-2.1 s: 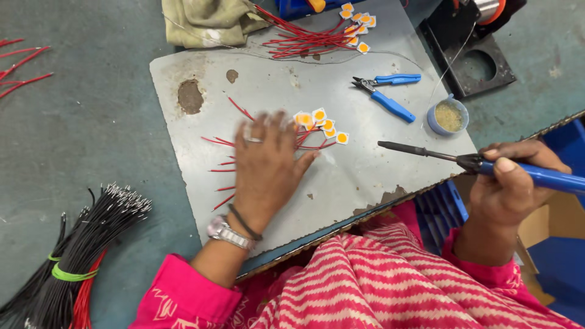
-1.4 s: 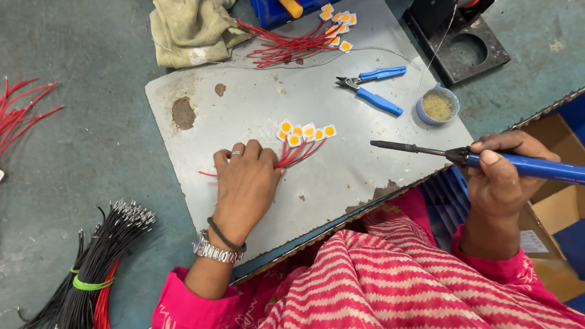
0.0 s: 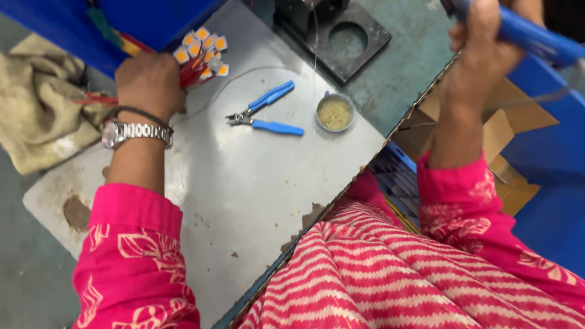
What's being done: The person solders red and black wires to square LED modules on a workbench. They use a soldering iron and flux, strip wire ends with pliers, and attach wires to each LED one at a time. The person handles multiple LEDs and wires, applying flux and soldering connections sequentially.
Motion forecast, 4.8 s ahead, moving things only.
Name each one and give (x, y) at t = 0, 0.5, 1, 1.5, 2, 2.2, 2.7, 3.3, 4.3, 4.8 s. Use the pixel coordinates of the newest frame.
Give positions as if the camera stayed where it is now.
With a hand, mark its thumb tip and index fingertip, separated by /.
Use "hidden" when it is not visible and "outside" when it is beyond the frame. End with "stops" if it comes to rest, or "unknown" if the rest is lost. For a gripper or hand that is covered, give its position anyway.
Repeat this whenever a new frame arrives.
bunch of LED modules with red wires: (190, 66) (179, 57) (197, 113) (239, 77) (246, 161) (234, 170) (209, 205) (187, 181) stops
small bunch of black wires: outside outside outside outside outside outside outside (156, 234) (231, 102) (230, 135)
green rubber band: outside outside outside outside outside outside hidden hidden (104, 295) outside
left hand: (177, 94)/(169, 78) (169, 69)/(159, 65) (186, 129)/(177, 129) (254, 249)/(223, 227) outside outside outside (197, 241)/(190, 223) (82, 308)/(80, 309) (149, 270)/(116, 271)
right hand: (485, 0)/(491, 1) outside (206, 122)/(177, 127) (236, 98)/(240, 113) (262, 177)/(248, 162) (253, 183)/(223, 160) (227, 234)/(196, 218) (187, 220)/(177, 233) (235, 26)/(236, 44) (231, 82)/(228, 94)

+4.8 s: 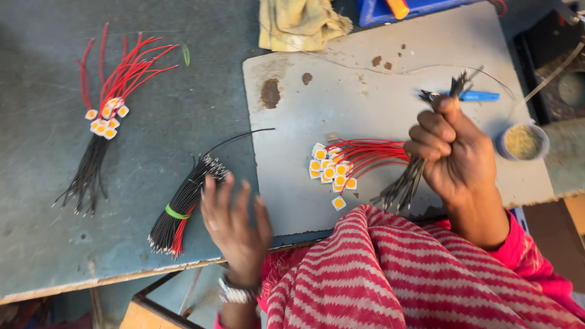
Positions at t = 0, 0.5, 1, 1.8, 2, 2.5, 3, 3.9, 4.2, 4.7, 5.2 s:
small bunch of black wires: (428, 146) (377, 180) (321, 191) (294, 173) (293, 174) (321, 160) (327, 136) (329, 125) stops
thin bunch of loose black wires: hidden hidden hidden (276, 171) (265, 171) (225, 96) (241, 86) stops
left hand: (259, 198)/(244, 182) (260, 226)/(225, 204) (315, 169)/(327, 161) (286, 178)/(295, 177) (271, 172)/(281, 171) (226, 97)/(222, 92) (268, 101)/(264, 84) (326, 147)/(332, 146) (326, 145)/(333, 142) (329, 146)/(333, 146) (331, 143)/(334, 147)
right hand: (452, 103)/(449, 112) (371, 150)/(359, 163) (321, 166)/(316, 163) (299, 164)/(299, 177) (302, 162)/(295, 169) (336, 139)/(323, 138) (341, 124)/(329, 125) (333, 137)/(335, 96) (328, 142)/(325, 109) (329, 139)/(322, 126) (331, 137)/(322, 126)

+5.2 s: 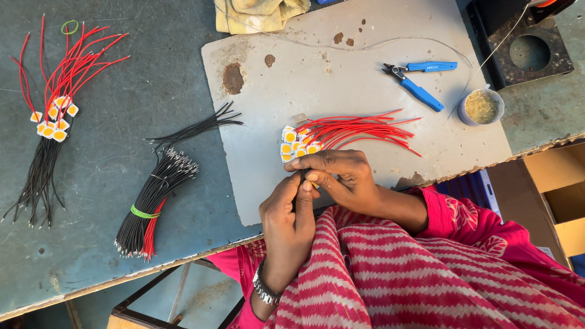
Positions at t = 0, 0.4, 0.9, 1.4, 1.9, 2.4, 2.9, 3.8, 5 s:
small bunch of black wires: (303, 177) (305, 177) (302, 176) (310, 196) (317, 185) (310, 183) (303, 178) (296, 167) (302, 157)
blue-handled cutting pliers: (414, 77) (414, 77) (414, 77) (421, 76) (446, 40) (374, 175) (382, 170) (376, 166) (368, 168)
left hand: (307, 182)/(311, 182) (311, 180)/(315, 184) (306, 184)/(312, 189) (315, 193)/(318, 198) (328, 181)/(324, 190) (320, 178)/(318, 180) (312, 174)/(312, 171) (308, 162)/(310, 164) (311, 157)/(312, 153)
right hand: (307, 174)/(295, 163) (312, 179)/(299, 170) (306, 173)/(295, 172) (419, 98)/(424, 54) (441, 52)/(442, 31) (372, 174)/(347, 168) (361, 192)/(348, 174) (353, 183)/(343, 165) (345, 178)/(336, 177)

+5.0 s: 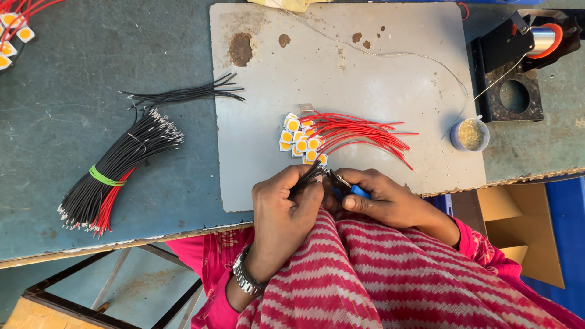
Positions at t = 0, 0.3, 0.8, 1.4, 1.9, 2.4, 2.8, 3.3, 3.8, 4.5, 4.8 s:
small bunch of black wires: (306, 177) (315, 179) (324, 180) (329, 177) (330, 177) (331, 178) (332, 179) (328, 180) (331, 182) (328, 184) (326, 185)
blue-handled cutting pliers: (349, 187) (358, 189) (365, 188) (369, 187) (369, 185) (372, 183) (372, 185) (369, 184) (369, 185) (366, 187) (365, 189)
left hand: (316, 179)/(316, 174) (324, 182)/(324, 175) (333, 187)/(332, 177) (336, 183)/(334, 175) (338, 181)/(337, 173) (339, 181)/(340, 174) (341, 179)/(340, 167) (335, 184)/(334, 170) (339, 182)/(336, 179) stops
right hand: (345, 204)/(330, 198) (349, 210)/(345, 200) (359, 210)/(352, 201) (361, 210)/(353, 196) (359, 205)/(361, 196) (370, 208)/(353, 189) (365, 210)/(354, 195) (357, 208)/(350, 190) (355, 213)/(347, 184) (353, 214)/(347, 185) (352, 215)/(344, 189)

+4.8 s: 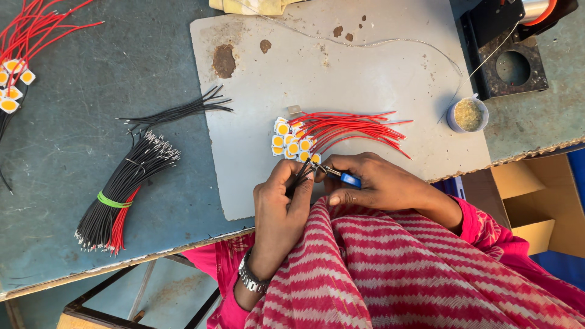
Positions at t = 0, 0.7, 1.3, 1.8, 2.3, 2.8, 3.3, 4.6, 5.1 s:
small bunch of black wires: (299, 177) (295, 179) (275, 172) (271, 179) (280, 186) (280, 185) stops
blue-handled cutting pliers: (342, 176) (358, 161) (342, 174) (343, 179) (324, 186) (324, 183) stops
left hand: (308, 174)/(308, 174) (305, 176)/(300, 177) (286, 173)/(291, 172) (285, 178)/(286, 178) (291, 185)/(288, 176) (290, 183)/(290, 172) stops
right hand: (328, 205)/(322, 179) (342, 181)/(339, 166) (326, 192)/(328, 182) (326, 196)/(322, 183) (310, 208)/(305, 190) (310, 206)/(307, 190) (308, 204)/(310, 189) (312, 211)/(310, 184) (311, 209)/(315, 190)

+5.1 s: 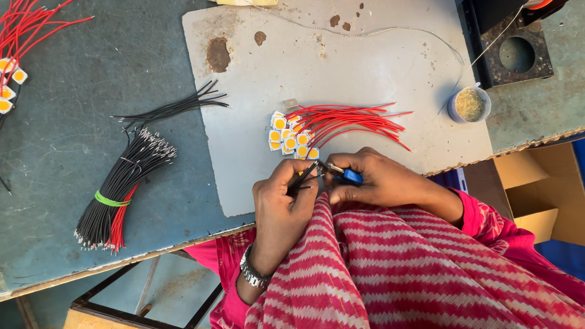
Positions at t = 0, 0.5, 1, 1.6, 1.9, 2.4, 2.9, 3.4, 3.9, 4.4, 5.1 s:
small bunch of black wires: (302, 177) (290, 161) (289, 171) (291, 180) (291, 184) (292, 188) (293, 190) (296, 192) (296, 191) (290, 188) (296, 199)
blue-handled cutting pliers: (344, 174) (374, 131) (350, 160) (340, 177) (340, 180) (340, 183) (342, 185) (346, 184) (349, 194) (339, 196) (339, 198)
left hand: (311, 179)/(310, 167) (297, 160)/(294, 153) (300, 168)/(301, 168) (304, 176)/(301, 171) (304, 179)/(299, 173) (305, 182)/(300, 176) (306, 184)/(302, 179) (308, 187)/(304, 181) (307, 189)/(302, 180) (302, 187)/(293, 173) (305, 197)/(306, 186)
right hand: (331, 206)/(333, 185) (389, 125)/(359, 132) (345, 182)/(332, 167) (325, 206)/(318, 181) (325, 210)/(319, 184) (325, 215)/(323, 188) (326, 217)/(325, 189) (332, 214)/(336, 192) (337, 227)/(328, 198) (327, 228)/(320, 202) (327, 228)/(319, 201)

